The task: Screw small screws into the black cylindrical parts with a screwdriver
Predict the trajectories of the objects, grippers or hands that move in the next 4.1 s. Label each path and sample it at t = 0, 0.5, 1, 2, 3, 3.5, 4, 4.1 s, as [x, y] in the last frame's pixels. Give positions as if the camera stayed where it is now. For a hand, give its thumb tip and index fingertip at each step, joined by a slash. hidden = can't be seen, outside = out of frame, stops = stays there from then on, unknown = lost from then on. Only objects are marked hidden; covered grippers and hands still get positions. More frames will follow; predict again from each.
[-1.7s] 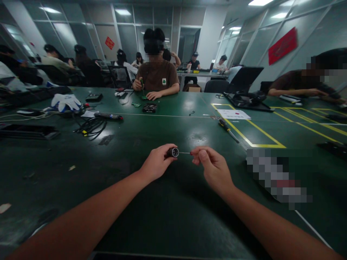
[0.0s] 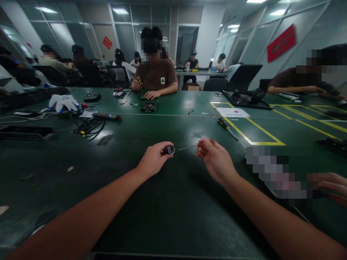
small screwdriver with red collar: [196, 146] [191, 148] [191, 149] [190, 150] [191, 145] [188, 149] stops
right hand: [203, 137]/[200, 142] [194, 145]/[191, 145] [194, 146]/[190, 146] [193, 147]/[192, 145] [200, 140]/[196, 141] [191, 149]/[187, 145] [194, 146]/[193, 145] [195, 144]/[191, 144]

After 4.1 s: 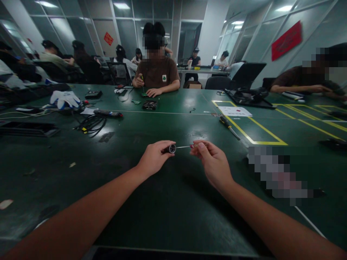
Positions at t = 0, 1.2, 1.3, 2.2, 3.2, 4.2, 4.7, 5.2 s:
right hand: [197, 143]/[194, 143] [195, 146]/[191, 143] [193, 148]/[189, 145] [203, 137]/[199, 144] [195, 146]/[192, 143] [199, 141]/[192, 142] [197, 141]/[192, 145] [204, 137]/[198, 140]

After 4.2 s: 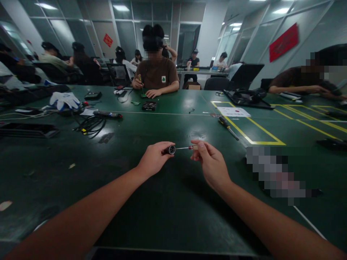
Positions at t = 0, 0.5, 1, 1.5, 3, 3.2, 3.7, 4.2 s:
right hand: [198, 142]/[191, 143] [196, 142]/[191, 146] [203, 138]/[197, 140] [193, 146]/[189, 144] [190, 148]/[187, 147] [193, 145]/[190, 145] [195, 142]/[191, 146] [194, 145]/[191, 145]

